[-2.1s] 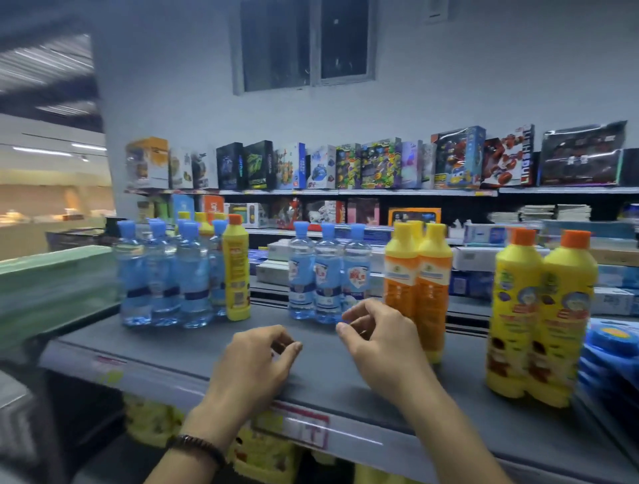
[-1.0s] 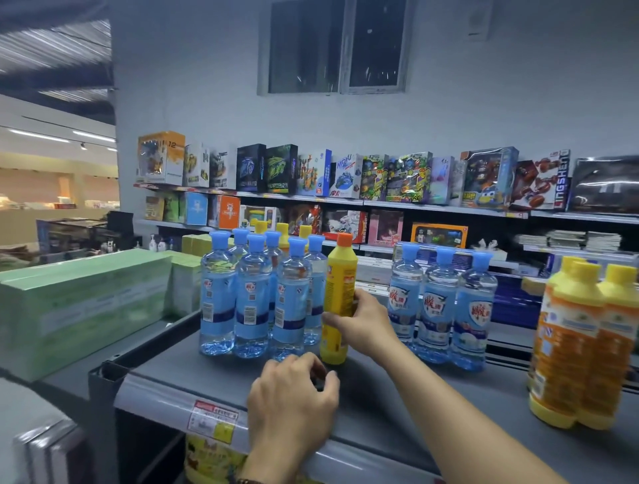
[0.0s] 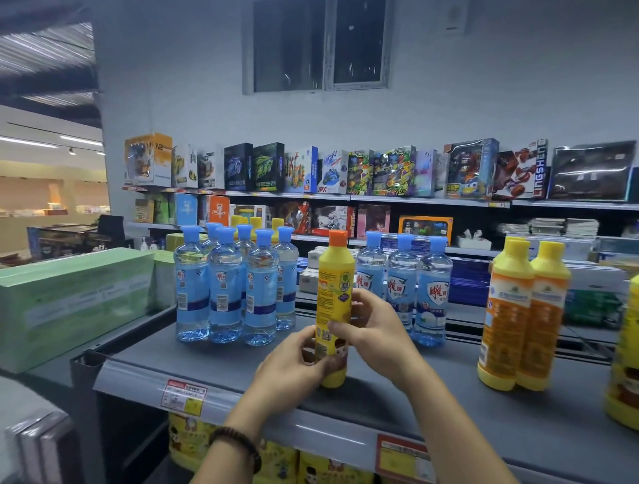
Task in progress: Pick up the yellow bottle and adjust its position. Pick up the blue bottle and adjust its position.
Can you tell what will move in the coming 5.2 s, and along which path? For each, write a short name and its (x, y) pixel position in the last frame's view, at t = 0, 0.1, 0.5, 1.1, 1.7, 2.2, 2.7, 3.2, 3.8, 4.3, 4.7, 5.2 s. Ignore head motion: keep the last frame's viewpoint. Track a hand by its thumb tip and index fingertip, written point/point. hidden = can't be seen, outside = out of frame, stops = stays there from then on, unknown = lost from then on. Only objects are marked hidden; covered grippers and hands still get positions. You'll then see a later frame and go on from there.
yellow bottle with orange cap: (334, 309) (337, 310) (360, 309) (542, 312) (603, 327) (601, 331) stops
clear blue bottle: (261, 289) (261, 289) (261, 289) (261, 289) (261, 289) (261, 289) (261, 289) (261, 289) (265, 289) (264, 292) (263, 295) (294, 296)
left hand: (352, 355)/(341, 330) (358, 356)/(337, 325) (371, 355)/(358, 329) (550, 365)/(528, 337) (629, 378)/(594, 354) (615, 379)/(589, 346) (602, 373)/(580, 365) (297, 339)/(286, 345) (220, 319)/(217, 328) (256, 326)/(240, 307) (259, 326)/(246, 310) (296, 328)/(291, 311)
right hand: (329, 326)/(333, 303) (322, 326)/(335, 306) (336, 322)/(365, 305) (543, 344)/(557, 318) outside outside (630, 397)/(638, 387) (339, 332)/(344, 328) (243, 294)/(269, 282) (243, 312)/(266, 298) (242, 319)/(260, 305) (277, 318)/(292, 298)

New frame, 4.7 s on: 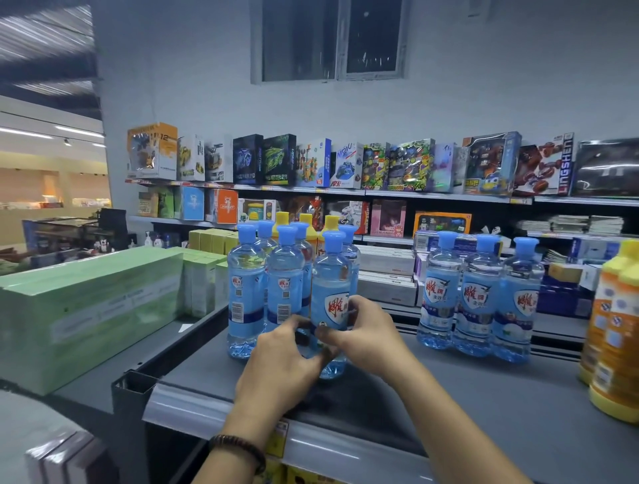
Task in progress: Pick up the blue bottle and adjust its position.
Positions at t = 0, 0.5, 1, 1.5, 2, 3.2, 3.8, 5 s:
clear blue bottle: (330, 304) (369, 307) (495, 295) (546, 314) (545, 315) (537, 315) stops
clear blue bottle: (350, 269) (350, 269) (350, 269) (350, 269) (350, 269) (350, 269) (340, 293) (364, 320)
left hand: (338, 343)/(316, 323) (382, 347)/(368, 325) (502, 335)/(496, 314) (542, 348)/(531, 330) (559, 355)/(527, 328) (328, 351)/(328, 352) (332, 349)/(323, 344) (363, 309)/(350, 304)
right hand: (313, 334)/(329, 317) (358, 334)/(371, 310) (513, 324)/(521, 290) (568, 357)/(567, 319) (555, 368)/(561, 332) (343, 306)/(364, 294) (322, 318)/(340, 298) (329, 354)/(376, 334)

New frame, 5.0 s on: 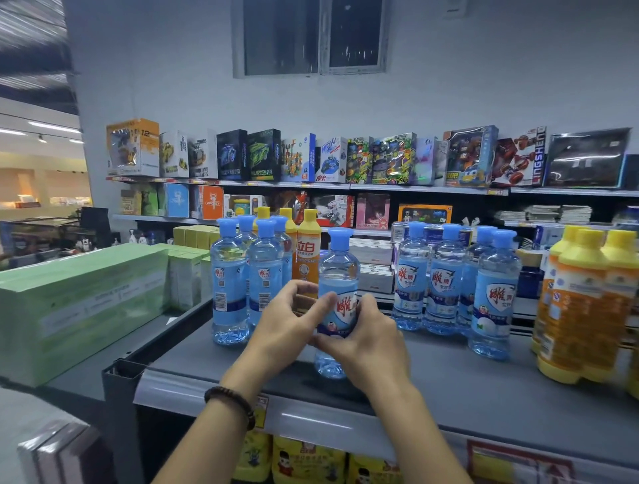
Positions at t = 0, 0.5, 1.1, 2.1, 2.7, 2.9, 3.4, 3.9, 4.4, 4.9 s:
clear blue bottle: (336, 303) (348, 301) (439, 275) (452, 289) stops
clear blue bottle: (265, 279) (265, 279) (265, 279) (265, 279) (265, 279) (265, 279) (265, 284) (271, 286) (283, 299) (300, 300)
left hand: (334, 293)/(324, 290) (367, 313)/(351, 284) (454, 289)/(442, 259) (462, 296)/(445, 274) (399, 314)/(389, 310) (334, 325)/(324, 327) (239, 335)/(243, 338) (242, 325)/(244, 331) (303, 289)/(274, 271) (315, 292)/(296, 277)
right hand: (305, 335)/(347, 316) (337, 351)/(365, 324) (458, 325)/(474, 303) (470, 339)/(477, 305) (423, 320)/(431, 305) (361, 316)/(368, 302) (253, 299)/(280, 279) (255, 303)/(273, 287) (265, 323)/(294, 304) (278, 340)/(308, 314)

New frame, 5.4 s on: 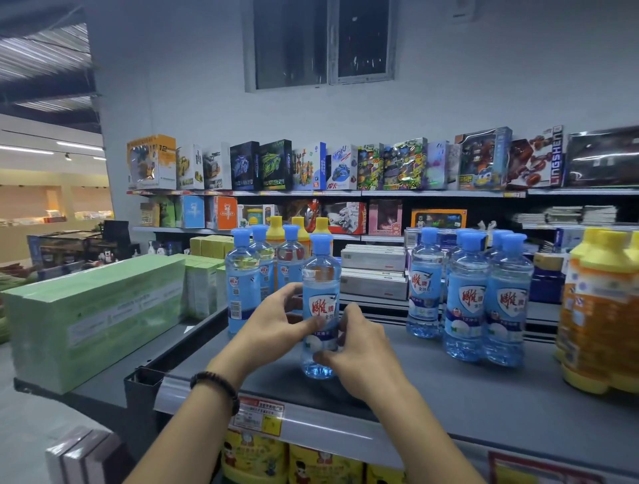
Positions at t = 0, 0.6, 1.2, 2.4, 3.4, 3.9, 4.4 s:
clear blue bottle: (321, 306) (375, 278) (426, 291) stops
clear blue bottle: (291, 274) (291, 274) (291, 274) (291, 274) (292, 283) (309, 303) (314, 306)
left hand: (328, 321)/(320, 292) (390, 307)/(376, 269) (444, 310)/(425, 279) (352, 321)/(344, 317) (269, 322)/(270, 327) (289, 290)/(284, 294) (321, 283)/(309, 270)
right hand: (316, 352)/(335, 325) (372, 348)/(385, 317) (441, 342)/(460, 309) (366, 315)/(371, 312) (279, 300)/(298, 283) (291, 321)/(318, 308) (305, 338)/(325, 314)

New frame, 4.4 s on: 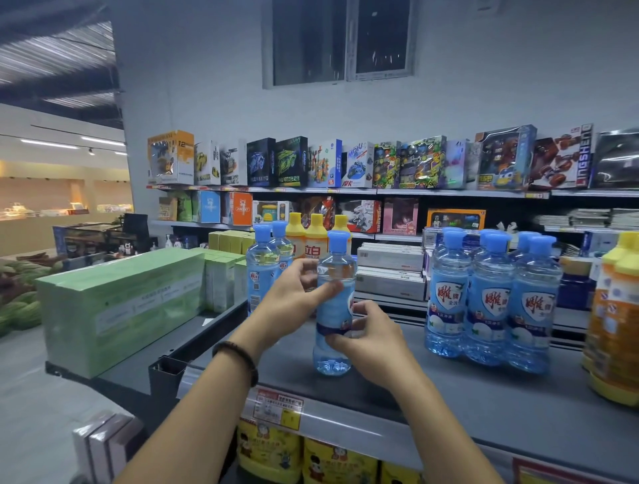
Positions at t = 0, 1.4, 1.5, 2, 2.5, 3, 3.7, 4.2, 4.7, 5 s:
clear blue bottle: (334, 303) (552, 318) (565, 321) (557, 321) stops
clear blue bottle: (263, 276) (263, 276) (263, 276) (263, 276) (263, 276) (263, 276) (263, 285) (292, 297) (302, 299) (307, 302)
left hand: (343, 281)/(329, 267) (594, 292)/(551, 280) (608, 296)/(566, 283) (555, 303)/(532, 278) (503, 327)/(498, 321) (335, 324)/(318, 350) (235, 321)/(240, 340) (248, 315)/(253, 326) (317, 278)/(300, 271) (305, 277)/(304, 275)
right hand: (325, 335)/(344, 311) (526, 349)/(564, 340) (539, 352)/(579, 342) (538, 350)/(580, 339) (542, 348)/(598, 339) (364, 324)/(375, 321) (245, 300)/(273, 284) (277, 317)/(298, 300) (282, 325)/(317, 306) (290, 341)/(310, 315)

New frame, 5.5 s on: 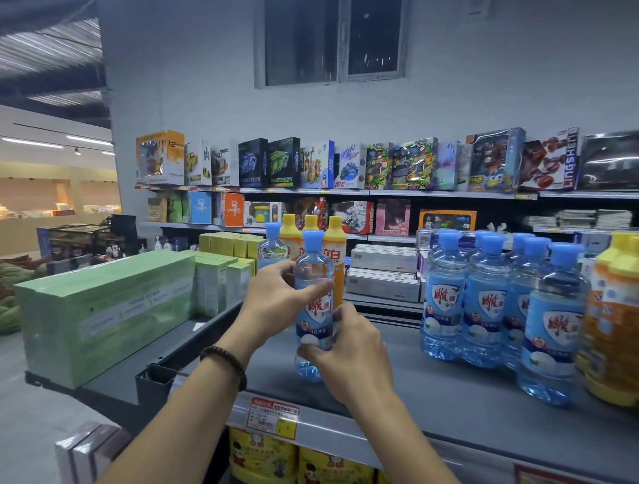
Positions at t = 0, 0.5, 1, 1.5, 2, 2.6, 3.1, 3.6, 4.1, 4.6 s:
clear blue bottle: (313, 304) (397, 287) (487, 302) (506, 317) (499, 317) (505, 319) stops
clear blue bottle: (273, 269) (273, 269) (273, 269) (273, 269) (273, 269) (273, 269) (273, 269) (272, 278) (283, 302) (295, 305)
left hand: (331, 281)/(319, 274) (421, 267)/(406, 251) (519, 279)/(497, 274) (535, 294)/(500, 251) (532, 348)/(498, 304) (384, 344)/(370, 339) (263, 325)/(260, 339) (255, 325)/(257, 334) (259, 292)/(253, 288) (305, 279)/(288, 255)
right hand: (298, 344)/(327, 321) (388, 341)/(415, 314) (503, 366)/(503, 332) (518, 367)/(526, 341) (550, 353)/(586, 318) (436, 328)/(447, 321) (276, 301)/(296, 286) (256, 289)/(278, 274) (264, 317)/(289, 299) (281, 325)/(303, 307)

